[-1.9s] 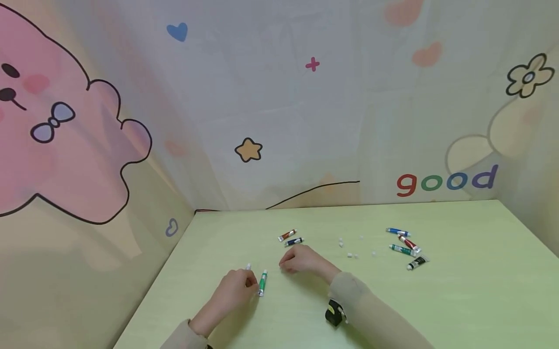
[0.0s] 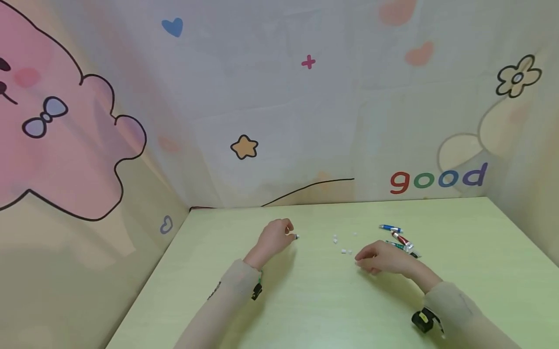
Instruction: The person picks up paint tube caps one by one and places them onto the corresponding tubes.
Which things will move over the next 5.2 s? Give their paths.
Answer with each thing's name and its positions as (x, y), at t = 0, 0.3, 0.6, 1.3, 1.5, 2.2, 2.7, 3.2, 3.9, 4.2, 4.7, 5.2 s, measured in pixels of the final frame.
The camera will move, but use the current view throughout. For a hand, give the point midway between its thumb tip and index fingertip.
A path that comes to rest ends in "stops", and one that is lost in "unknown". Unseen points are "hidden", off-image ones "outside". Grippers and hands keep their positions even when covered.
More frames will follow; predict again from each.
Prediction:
navy blue paint tube: (295, 238) (295, 238) (294, 237) (296, 242) (297, 243) (297, 243) (296, 243) (296, 242) (299, 197) (305, 189) (319, 213) (322, 223)
small white tube cap: (355, 234) (355, 234) (355, 234) (355, 234) (355, 234) (353, 236) hidden hidden (357, 200) (360, 188) (358, 208) (354, 221)
left hand: (297, 230) (297, 230) (295, 232) (295, 237) (297, 237) (297, 238) (298, 240) (296, 239) (304, 195) (310, 187) (324, 210) (327, 220)
right hand: (354, 258) (357, 251) (363, 245) (355, 226) (353, 226) (350, 231) (351, 233) (353, 231) (353, 197) (356, 186) (355, 206) (352, 218)

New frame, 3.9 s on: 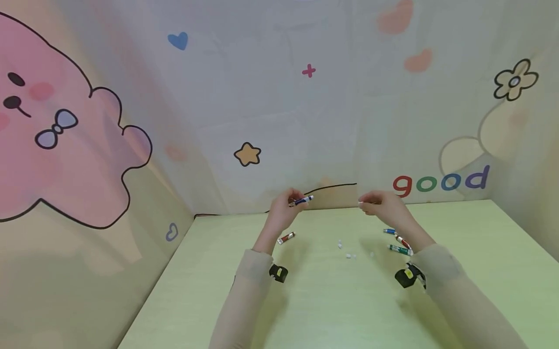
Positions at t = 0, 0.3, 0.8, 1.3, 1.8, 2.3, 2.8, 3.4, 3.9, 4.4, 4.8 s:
navy blue paint tube: (302, 201) (308, 192) (322, 214) (324, 225) (329, 231) (331, 232) (332, 236) (333, 237) (331, 234) (332, 236) (334, 239)
small white tube cap: (360, 204) (362, 191) (361, 211) (358, 224) (351, 229) (350, 230) (352, 235) (351, 234) (350, 232) (351, 235) (352, 242)
left hand: (307, 200) (313, 192) (327, 213) (331, 223) (335, 228) (337, 230) (339, 235) (341, 235) (338, 233) (340, 235) (342, 237)
right hand: (356, 201) (358, 190) (357, 209) (355, 221) (350, 227) (350, 229) (350, 233) stops

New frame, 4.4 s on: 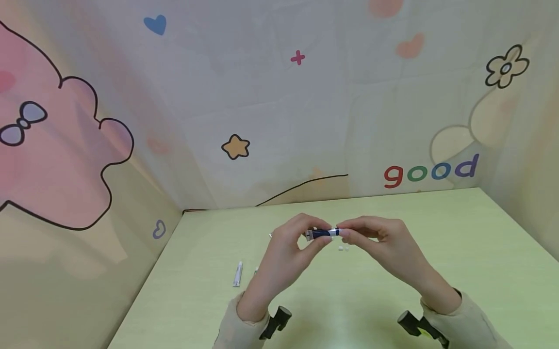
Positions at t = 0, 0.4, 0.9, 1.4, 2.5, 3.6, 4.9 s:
navy blue paint tube: (323, 233) (326, 236) (328, 246) (329, 252) (335, 252) (335, 254) (328, 264)
small white tube cap: (342, 232) (344, 238) (345, 246) (348, 249) (352, 250) (353, 250) hidden
left hand: (331, 231) (334, 233) (333, 242) (336, 249) (335, 251) (334, 254) (331, 263)
right hand: (339, 229) (342, 228) (341, 244) (343, 246) (349, 249) (348, 249) (342, 251)

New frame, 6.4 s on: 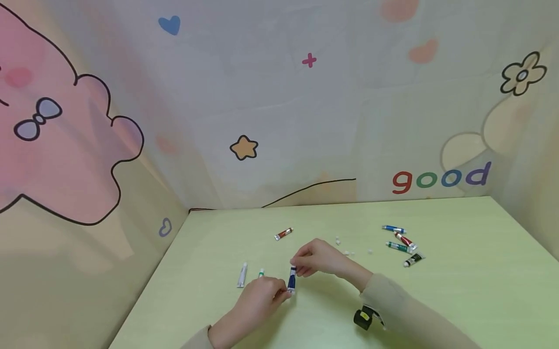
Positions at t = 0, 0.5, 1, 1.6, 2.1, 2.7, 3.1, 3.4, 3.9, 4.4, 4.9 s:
navy blue paint tube: (292, 280) (285, 285) (281, 284) stops
left hand: (292, 288) (285, 292) (281, 291) (278, 287) (277, 288) (276, 287) (286, 283) (301, 277) (306, 252) (281, 223) (270, 219)
right hand: (293, 258) (287, 264) (283, 264) (281, 265) (281, 265) (282, 263) (296, 261) (320, 250) (350, 234) (359, 233) (363, 235)

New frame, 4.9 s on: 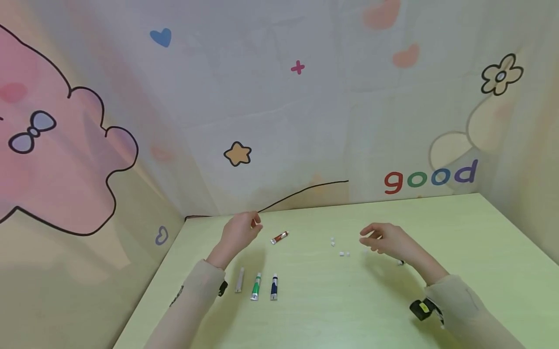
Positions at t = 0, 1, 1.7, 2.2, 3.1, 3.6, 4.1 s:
reddish-brown paint tube: (279, 238) (279, 238) (282, 236) (283, 236) (283, 198) (303, 196) (326, 218)
small white tube cap: (365, 251) (365, 251) (364, 252) hidden hidden (368, 210) (363, 222)
left hand: (265, 222) (277, 234) (282, 236) (283, 236) (285, 198) (301, 197) (322, 218)
right hand: (357, 235) (365, 243) (360, 248) (360, 251) (361, 223) (364, 208) (360, 220)

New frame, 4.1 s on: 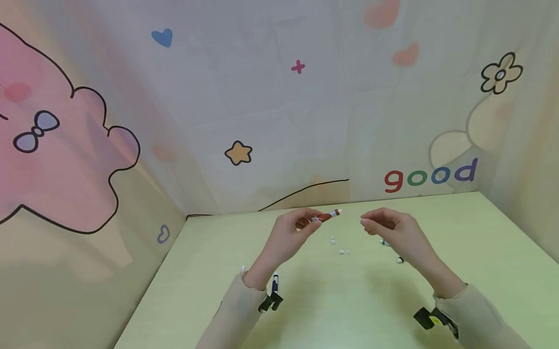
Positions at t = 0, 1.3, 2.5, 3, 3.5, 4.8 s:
reddish-brown paint tube: (326, 216) (332, 248) (334, 249) (336, 251) (339, 255) (334, 255)
small white tube cap: (362, 220) (351, 244) (352, 246) (354, 245) hidden (353, 252)
left hand: (322, 216) (329, 244) (329, 244) (332, 247) (336, 252) (330, 251)
right hand: (360, 218) (350, 240) (351, 243) (354, 248) stops

